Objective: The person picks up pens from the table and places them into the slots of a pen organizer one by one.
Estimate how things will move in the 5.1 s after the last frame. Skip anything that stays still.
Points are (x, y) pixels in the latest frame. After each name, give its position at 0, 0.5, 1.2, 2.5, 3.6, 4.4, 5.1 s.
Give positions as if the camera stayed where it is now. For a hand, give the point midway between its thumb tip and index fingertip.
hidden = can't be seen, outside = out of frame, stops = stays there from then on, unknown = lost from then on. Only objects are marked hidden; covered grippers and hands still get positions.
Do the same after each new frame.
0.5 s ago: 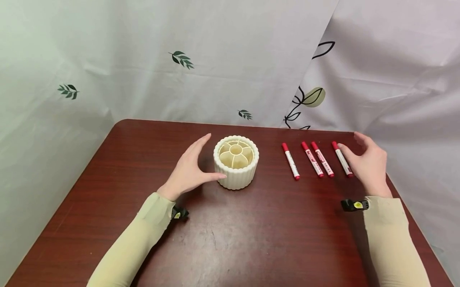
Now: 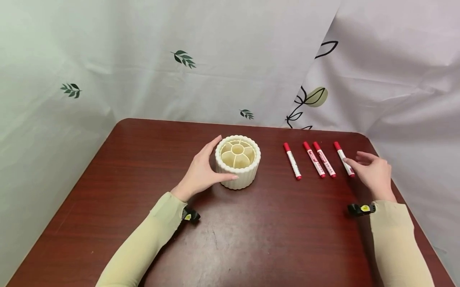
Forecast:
red and white marker: (344, 159) (344, 159) (344, 151) (306, 127) (264, 129) (254, 138) (250, 140)
right hand: (352, 156) (348, 165) (350, 157) (314, 127) (268, 122) (252, 135) (256, 138)

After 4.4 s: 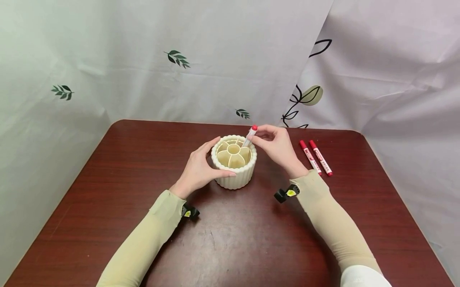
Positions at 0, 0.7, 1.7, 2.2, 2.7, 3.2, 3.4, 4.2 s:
red and white marker: (249, 138) (246, 139) (241, 139) stops
red and white marker: (321, 158) (321, 158) (321, 158) (321, 158) (321, 158) (320, 158) (320, 157) (321, 149)
right hand: (248, 135) (252, 137) (302, 140) (324, 147) (326, 158) (323, 163) (323, 164) (329, 154)

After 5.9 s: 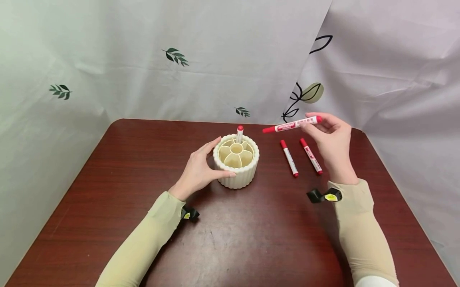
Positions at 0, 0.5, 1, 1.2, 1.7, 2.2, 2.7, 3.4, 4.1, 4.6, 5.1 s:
red and white marker: (292, 125) (275, 127) (257, 139) (254, 141) (252, 142) (251, 143) (251, 144) (249, 141) stops
right hand: (304, 119) (282, 116) (258, 133) (253, 137) (251, 140) (252, 138) (269, 136) (298, 141) (312, 147) (316, 153) (314, 160)

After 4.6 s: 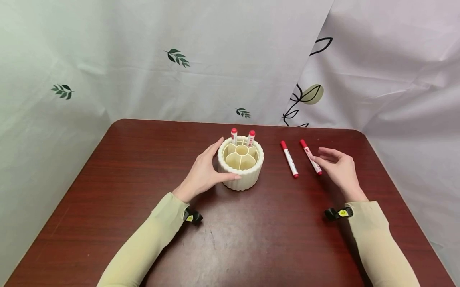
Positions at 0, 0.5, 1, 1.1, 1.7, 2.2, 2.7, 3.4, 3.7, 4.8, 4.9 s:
red and white marker: (311, 157) (311, 157) (311, 157) (311, 157) (314, 153) (316, 150) (310, 147) (304, 142) (303, 138) (282, 134) (279, 136)
right hand: (316, 154) (313, 161) (314, 164) (314, 164) (321, 157) (325, 150) (322, 147) (319, 138) (317, 133) (295, 126) (291, 127)

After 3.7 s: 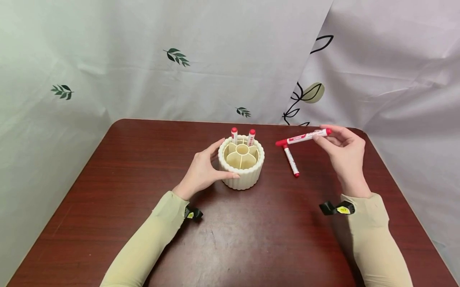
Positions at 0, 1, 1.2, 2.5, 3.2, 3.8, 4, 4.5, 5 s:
red and white marker: (303, 137) (283, 133) (280, 135) (260, 149) (259, 151) (259, 150) (260, 149) stops
right hand: (318, 132) (295, 124) (291, 125) (257, 146) (263, 146) (285, 145) (290, 147) (294, 156) (291, 162)

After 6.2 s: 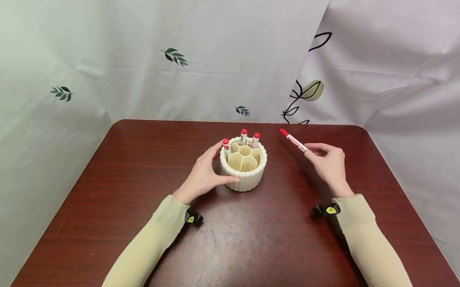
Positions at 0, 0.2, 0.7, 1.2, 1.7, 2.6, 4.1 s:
red and white marker: (298, 143) (300, 142) (302, 137) (302, 132) (299, 132) (279, 145) (265, 151)
right hand: (305, 147) (312, 141) (318, 134) (322, 126) (319, 123) (292, 135) (265, 144)

